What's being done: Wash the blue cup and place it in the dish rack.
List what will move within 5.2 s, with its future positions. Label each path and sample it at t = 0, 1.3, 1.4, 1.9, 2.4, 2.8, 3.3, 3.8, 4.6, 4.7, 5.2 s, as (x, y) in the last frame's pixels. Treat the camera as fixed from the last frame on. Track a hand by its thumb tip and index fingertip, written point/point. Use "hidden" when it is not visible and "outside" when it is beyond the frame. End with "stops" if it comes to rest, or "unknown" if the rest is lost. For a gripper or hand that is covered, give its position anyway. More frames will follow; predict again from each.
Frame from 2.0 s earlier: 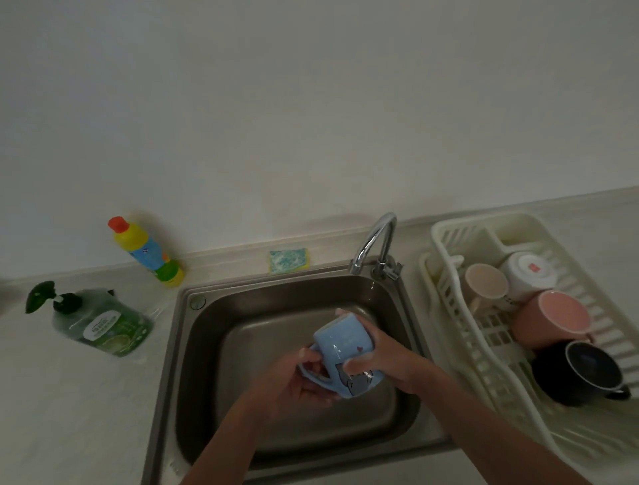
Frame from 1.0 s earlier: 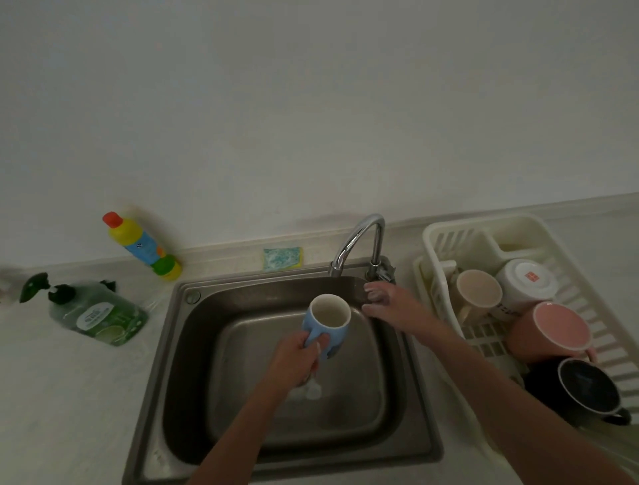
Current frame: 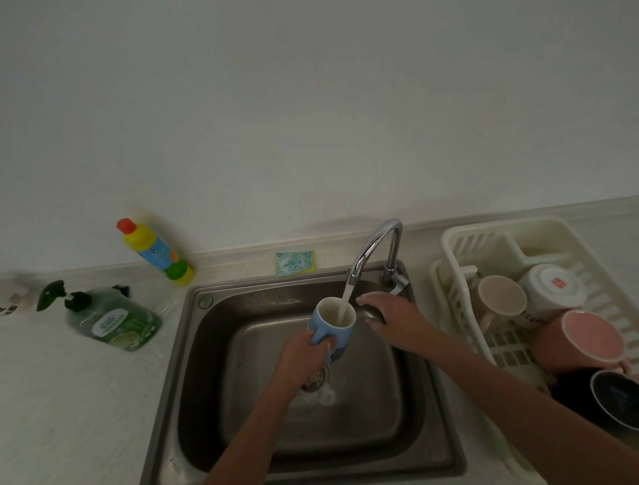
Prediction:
blue mug: (333, 325) (334, 328) (333, 329) (332, 329) (329, 332) (329, 331) (328, 335) (330, 337) stops
left hand: (332, 336)/(332, 347) (325, 340)/(323, 345) (327, 341)/(323, 346) (326, 342)/(321, 345) (322, 344)/(317, 346) (322, 344)/(318, 350) (322, 343)/(318, 348) (325, 348)/(319, 352) stops
right hand: (367, 323)/(359, 298) (346, 351)/(338, 334) (345, 349)/(337, 330) (338, 349)/(333, 334) (337, 351)/(330, 332) (344, 349)/(336, 331) (337, 349)/(329, 329) (340, 361)/(330, 341) (343, 367)/(329, 346) (340, 363)/(327, 340) (346, 364)/(336, 348)

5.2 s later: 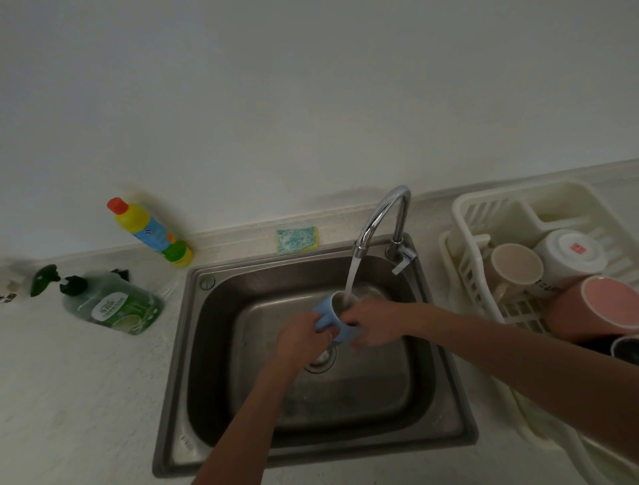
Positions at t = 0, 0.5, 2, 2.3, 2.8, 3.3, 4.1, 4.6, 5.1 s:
blue mug: (338, 316) (339, 309) (331, 314) (332, 312) (330, 311) (328, 305) (338, 305) (337, 306) (341, 299)
left hand: (335, 326)/(328, 329) (333, 320)/(328, 322) (330, 325)/(323, 322) (331, 324)/(324, 325) (328, 321)/(322, 321) (327, 314)/(321, 315) (335, 311)/(328, 313) (334, 313)/(327, 316) (328, 295)/(335, 306)
right hand: (354, 339)/(343, 324) (355, 334)/(345, 316) (353, 341)/(339, 321) (350, 340)/(337, 316) (349, 339)/(338, 319) (346, 331)/(336, 310) (351, 333)/(340, 310) (352, 340)/(342, 321) (357, 288)/(342, 294)

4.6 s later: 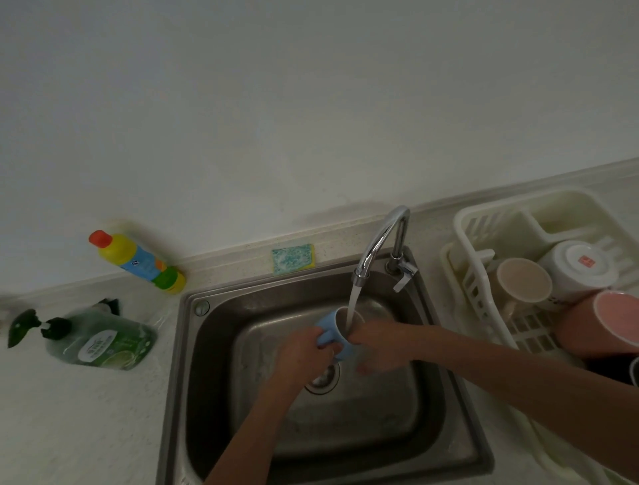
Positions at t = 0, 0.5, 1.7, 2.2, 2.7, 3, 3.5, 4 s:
blue mug: (339, 331) (343, 326) (361, 305) (372, 306) (351, 322) (349, 328) stops
left hand: (336, 340)/(329, 342) (330, 325)/(338, 336) (352, 303)/(351, 309) (367, 294)/(366, 299) (342, 315)/(342, 312) (342, 320)/(343, 319) (327, 308)/(336, 319) (339, 312)/(341, 317)
right hand: (357, 368)/(345, 346) (359, 312)/(344, 318) (362, 326)/(370, 281) (372, 327)/(378, 279) (354, 312)/(357, 305) (354, 313)/(354, 307) (352, 311)/(350, 301) (351, 310)/(349, 311)

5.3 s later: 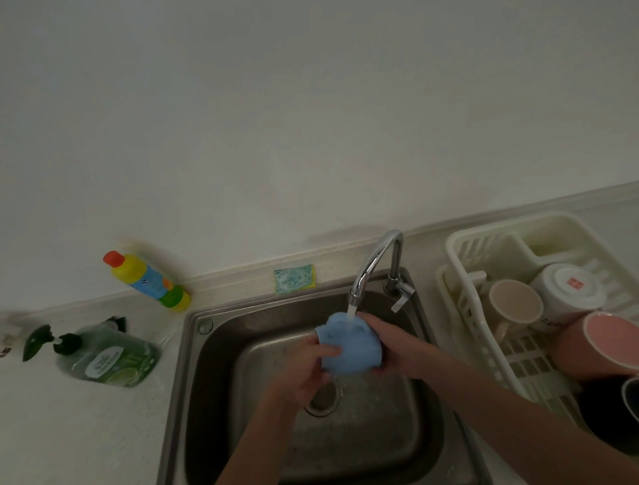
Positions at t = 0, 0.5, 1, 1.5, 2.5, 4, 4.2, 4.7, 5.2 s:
blue mug: (349, 346) (346, 344) (347, 339) (347, 348) (346, 352) (340, 349) (335, 337) (341, 331) (380, 325)
left hand: (344, 348)/(342, 341) (335, 333)/(339, 338) (338, 328)/(341, 333) (337, 336)/(338, 337) (336, 336)/(338, 343) (330, 341)/(336, 341) (317, 339)/(327, 338) (320, 345)/(311, 336) (369, 340)/(368, 343)
right hand: (354, 335)/(348, 344) (350, 321)/(349, 324) (347, 325)/(349, 318) (351, 320)/(345, 332) (349, 321)/(347, 326) (335, 347)/(343, 323) (327, 353)/(344, 309) (336, 357)/(341, 300) (381, 353)/(382, 303)

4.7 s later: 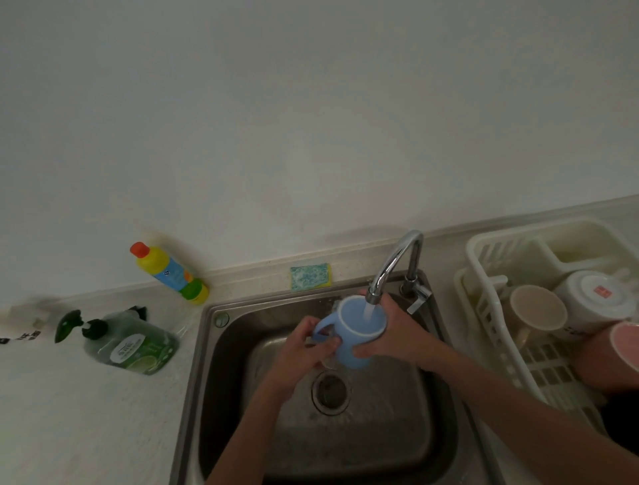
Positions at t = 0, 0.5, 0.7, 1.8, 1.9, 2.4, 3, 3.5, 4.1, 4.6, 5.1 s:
blue mug: (357, 329) (397, 325) (372, 327) (370, 349) (357, 347) (369, 312) (364, 343) (359, 313) (381, 336) (350, 334) (381, 333)
left hand: (337, 342)/(328, 333) (385, 340)/(384, 342) (360, 342)/(359, 342) (364, 362)/(361, 355) (346, 364)/(345, 353) (358, 328)/(355, 320) (353, 361)/(352, 354) (350, 328)/(348, 321) (368, 353)/(364, 347) (342, 355)/(333, 351) (369, 354)/(363, 351)
right hand: (352, 354)/(359, 298) (398, 352)/(400, 304) (369, 356)/(376, 306) (375, 376)/(377, 324) (361, 376)/(362, 326) (374, 342)/(372, 293) (371, 374)/(370, 320) (363, 339)/(363, 294) (384, 366)/(384, 311) (353, 366)/(354, 313) (385, 367)/(383, 307)

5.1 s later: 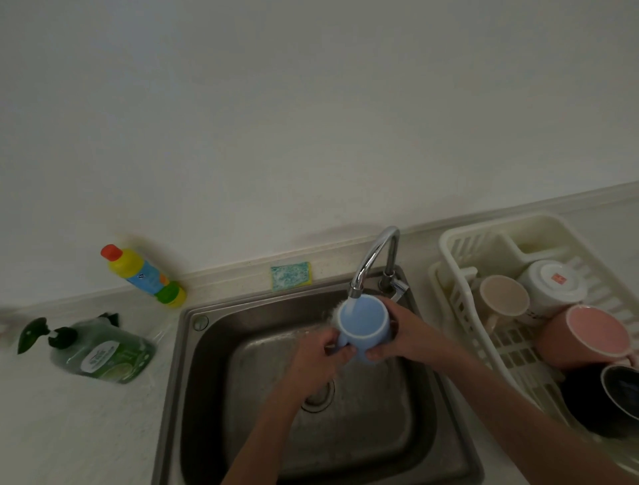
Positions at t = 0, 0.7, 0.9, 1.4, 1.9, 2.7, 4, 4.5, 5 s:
blue mug: (362, 327) (332, 323) (346, 318) (345, 333) (344, 337) (346, 337) (350, 353) (367, 378) (534, 377)
left hand: (352, 348)/(346, 345) (325, 346)/(319, 339) (336, 340)/(329, 336) (338, 353)/(333, 351) (336, 355)/(330, 357) (339, 353)/(334, 355) (340, 378)/(337, 384) (357, 403)/(353, 414) (512, 404)/(484, 407)
right hand: (367, 360)/(363, 302) (338, 353)/(335, 307) (352, 347)/(346, 300) (358, 345)/(358, 316) (372, 310)/(374, 303) (395, 296)/(398, 276) (356, 379)/(356, 327) (377, 404)/(368, 345) (539, 423)/(540, 317)

